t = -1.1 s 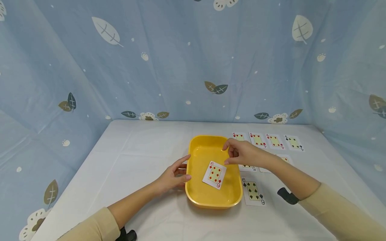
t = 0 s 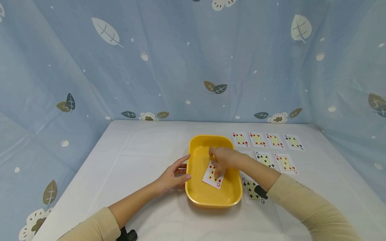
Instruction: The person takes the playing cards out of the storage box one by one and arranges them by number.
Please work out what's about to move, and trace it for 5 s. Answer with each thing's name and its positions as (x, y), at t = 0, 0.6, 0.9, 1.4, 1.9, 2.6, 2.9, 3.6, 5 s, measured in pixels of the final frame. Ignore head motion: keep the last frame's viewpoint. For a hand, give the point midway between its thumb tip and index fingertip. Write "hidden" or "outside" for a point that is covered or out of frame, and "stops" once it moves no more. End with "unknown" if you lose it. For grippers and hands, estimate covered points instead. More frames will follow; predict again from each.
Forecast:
six of diamonds playing card: (215, 175) (212, 175) (211, 175) (207, 174) (206, 170) (218, 166) (228, 163) (251, 168) (283, 188)
right hand: (211, 168) (210, 171) (210, 171) (205, 168) (205, 162) (218, 156) (228, 154) (255, 160) (283, 179)

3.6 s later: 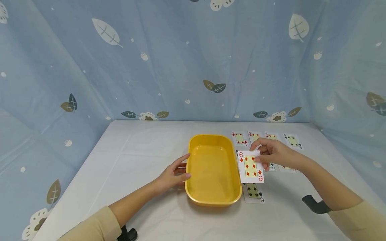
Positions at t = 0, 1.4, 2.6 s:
six of diamonds playing card: (250, 167) (282, 186) (278, 190)
right hand: (254, 158) (283, 177) (276, 185)

